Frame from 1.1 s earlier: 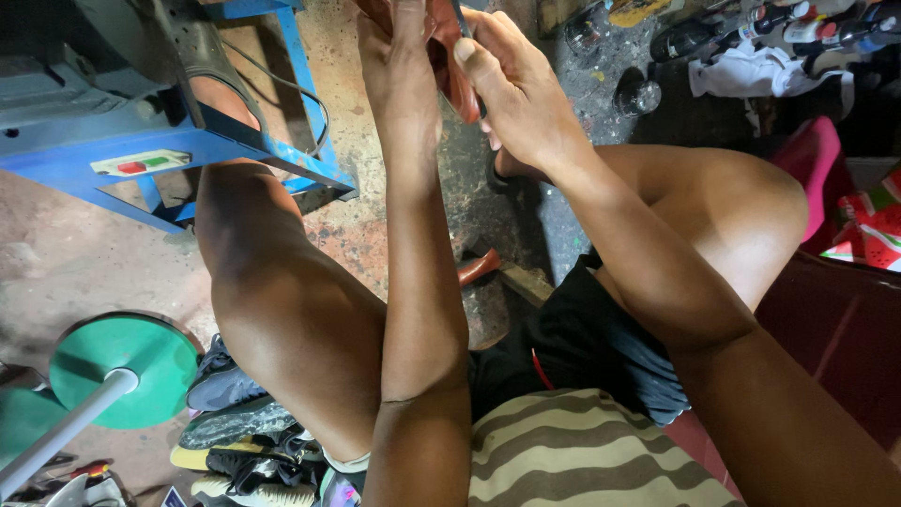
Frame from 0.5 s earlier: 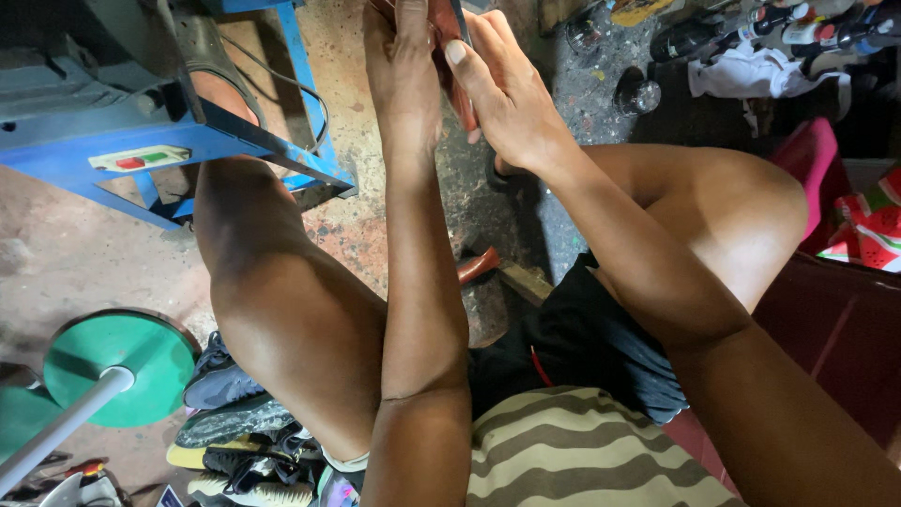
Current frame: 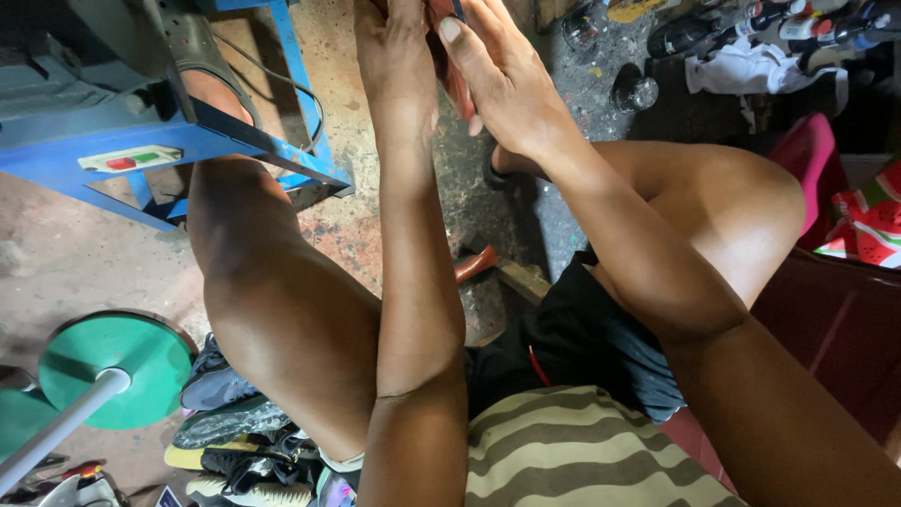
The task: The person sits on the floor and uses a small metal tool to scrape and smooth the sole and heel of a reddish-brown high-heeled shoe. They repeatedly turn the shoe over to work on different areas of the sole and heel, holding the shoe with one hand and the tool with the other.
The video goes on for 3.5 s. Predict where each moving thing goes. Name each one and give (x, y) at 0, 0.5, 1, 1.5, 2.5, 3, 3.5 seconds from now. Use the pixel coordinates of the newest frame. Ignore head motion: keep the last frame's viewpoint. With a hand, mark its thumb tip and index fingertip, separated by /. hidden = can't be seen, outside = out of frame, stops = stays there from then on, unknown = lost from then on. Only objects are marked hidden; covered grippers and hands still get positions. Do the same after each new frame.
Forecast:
reddish-brown shoe with black sole: (445, 37) (449, 39) (445, 34) (447, 36) (430, 42) (420, 70) (439, 56)
left hand: outside outside/(437, 22) outside/(429, 11) outside outside (362, 13)/(428, 17) outside/(423, 10)
right hand: (452, 25)/outside (456, 35)/outside (449, 20)/(429, 10) (454, 20)/outside (445, 72)/(449, 22) (426, 115)/(453, 34) (437, 61)/(444, 18)

